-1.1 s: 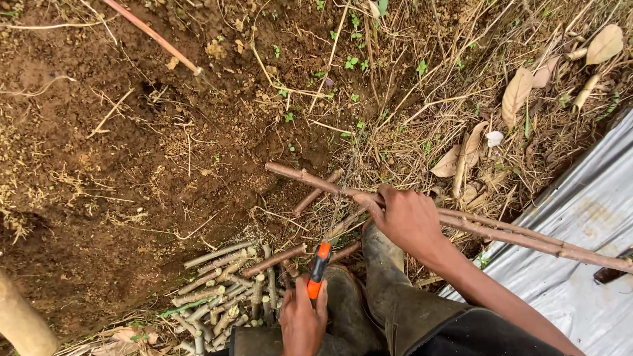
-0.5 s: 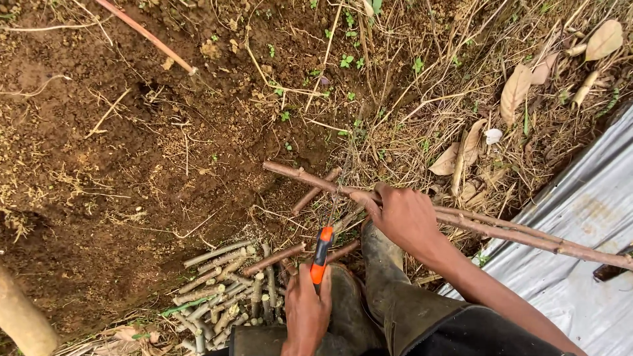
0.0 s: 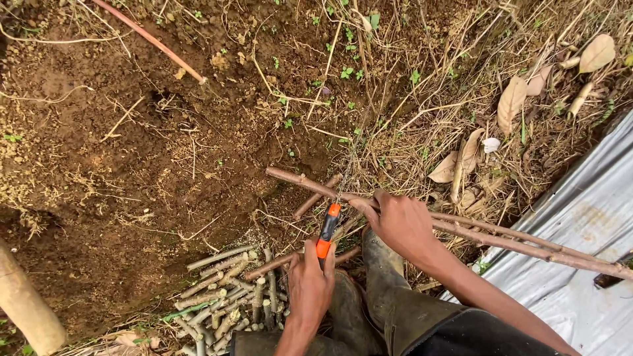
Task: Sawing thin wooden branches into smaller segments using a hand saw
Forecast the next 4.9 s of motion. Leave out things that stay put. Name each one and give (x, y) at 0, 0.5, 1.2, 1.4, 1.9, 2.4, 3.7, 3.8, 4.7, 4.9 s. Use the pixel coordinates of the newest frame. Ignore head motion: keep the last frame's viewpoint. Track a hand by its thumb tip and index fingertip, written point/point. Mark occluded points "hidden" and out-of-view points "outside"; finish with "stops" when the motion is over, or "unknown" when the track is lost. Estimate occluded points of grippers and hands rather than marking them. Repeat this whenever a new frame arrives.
hand saw with orange and black handle: (335, 206) (336, 203) (337, 201) (325, 250) (335, 210) (336, 200) (331, 210) (334, 209) (336, 208) (322, 263)
left hand: (331, 254)/(324, 248) (332, 252)/(324, 247) (334, 247)/(326, 243) (325, 281)/(318, 277) (331, 255)/(323, 249) (332, 248)/(325, 245) (334, 258)/(328, 262) (329, 264)/(325, 255) (337, 248)/(331, 259) (327, 287)/(325, 299)

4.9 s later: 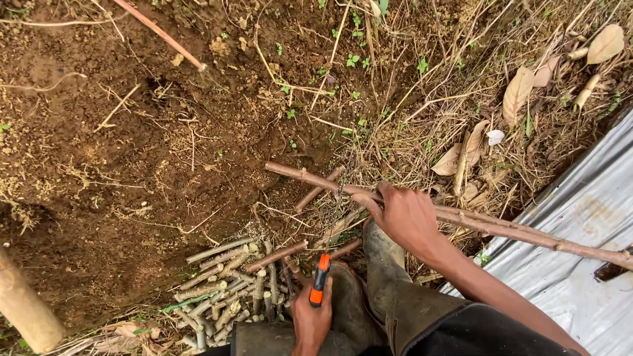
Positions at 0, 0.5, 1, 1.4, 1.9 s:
hand saw with orange and black handle: (325, 256) (333, 217) (337, 208) (333, 218) (327, 242)
left hand: (330, 281)/(328, 293) (336, 256)/(332, 267) (337, 250)/(333, 259) (336, 257)/(333, 266) (333, 271)/(326, 267)

